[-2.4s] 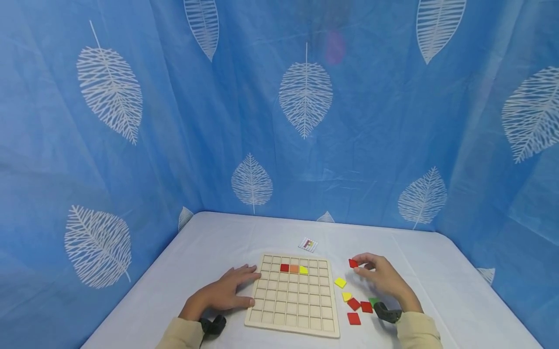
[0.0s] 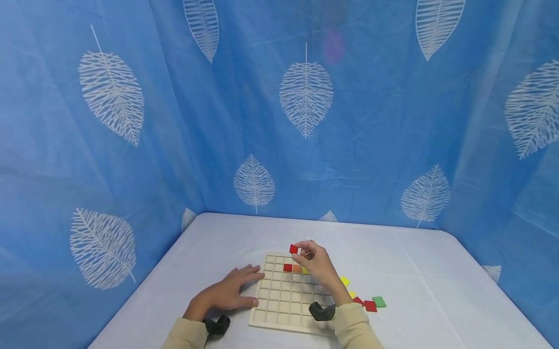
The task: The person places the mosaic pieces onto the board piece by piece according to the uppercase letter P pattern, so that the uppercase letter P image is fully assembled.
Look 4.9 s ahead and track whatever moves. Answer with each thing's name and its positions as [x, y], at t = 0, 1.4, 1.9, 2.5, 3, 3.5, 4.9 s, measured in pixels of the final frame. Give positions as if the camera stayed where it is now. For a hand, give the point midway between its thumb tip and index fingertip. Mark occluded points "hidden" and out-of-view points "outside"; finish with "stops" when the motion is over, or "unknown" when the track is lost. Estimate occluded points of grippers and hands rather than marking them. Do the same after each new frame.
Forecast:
red square mosaic tile: [293, 249] [287, 273] stops
right hand: [294, 254] [288, 277] [288, 279] [287, 279] [287, 279] [287, 279] [298, 267]

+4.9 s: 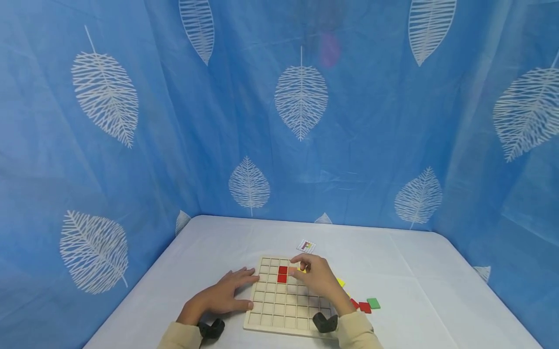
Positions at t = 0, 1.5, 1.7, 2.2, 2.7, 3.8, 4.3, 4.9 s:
red square mosaic tile: [365, 307] [365, 307] [365, 307] [365, 307] [364, 307] [364, 306] [365, 302] [349, 280]
right hand: [293, 269] [355, 277] [358, 284] [363, 301] [365, 309] [364, 311] [365, 305] [348, 282]

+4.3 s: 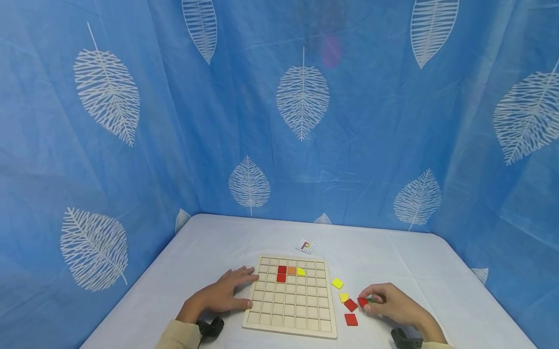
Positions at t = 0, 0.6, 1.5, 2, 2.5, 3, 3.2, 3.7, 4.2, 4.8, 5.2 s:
red square mosaic tile: [363, 302] [348, 280] [316, 251] [299, 247] [288, 260] [283, 274] [282, 278] [280, 283] stops
right hand: [364, 305] [347, 283] [316, 253] [299, 250] [288, 262] [283, 277] [281, 281] [279, 286] stops

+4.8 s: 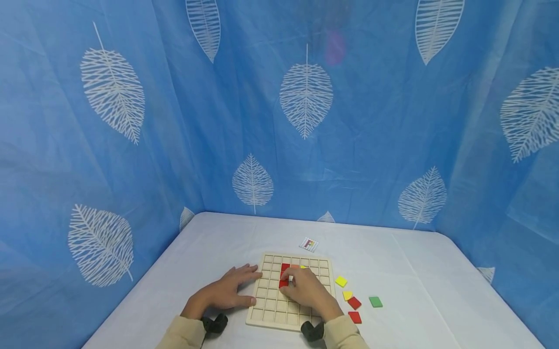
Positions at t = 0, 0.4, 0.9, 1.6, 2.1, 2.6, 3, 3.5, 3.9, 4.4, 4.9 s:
right hand: [282, 287] [283, 287] [282, 283] [300, 264] [332, 259] [356, 272] [357, 291] [358, 300] stops

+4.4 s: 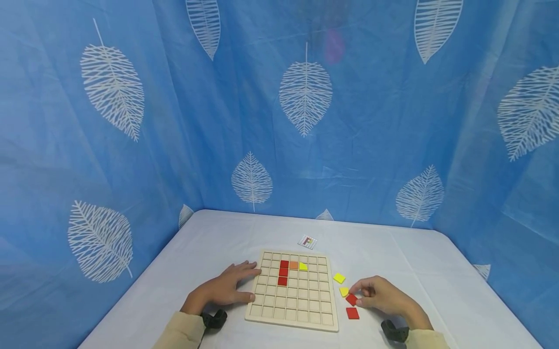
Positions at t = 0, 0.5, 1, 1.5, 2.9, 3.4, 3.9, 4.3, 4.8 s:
red square mosaic tile: [352, 300] [352, 299] [354, 293] [350, 278] [294, 260] [287, 269] [284, 277] [284, 281] [282, 286]
right hand: [354, 301] [355, 300] [357, 294] [353, 279] [298, 264] [288, 272] [287, 280] [287, 284] [284, 289]

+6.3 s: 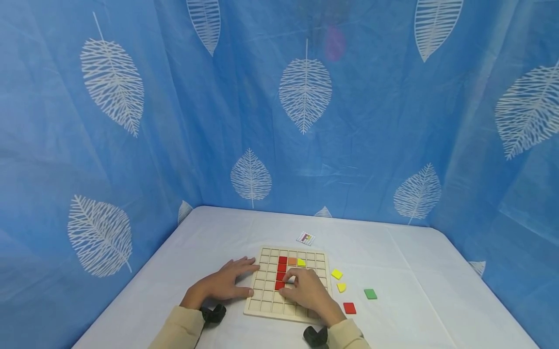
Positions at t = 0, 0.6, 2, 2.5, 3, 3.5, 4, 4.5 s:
right hand: [282, 289] [282, 288] [338, 256] [355, 266] [351, 288] [351, 308] [352, 313] [351, 313]

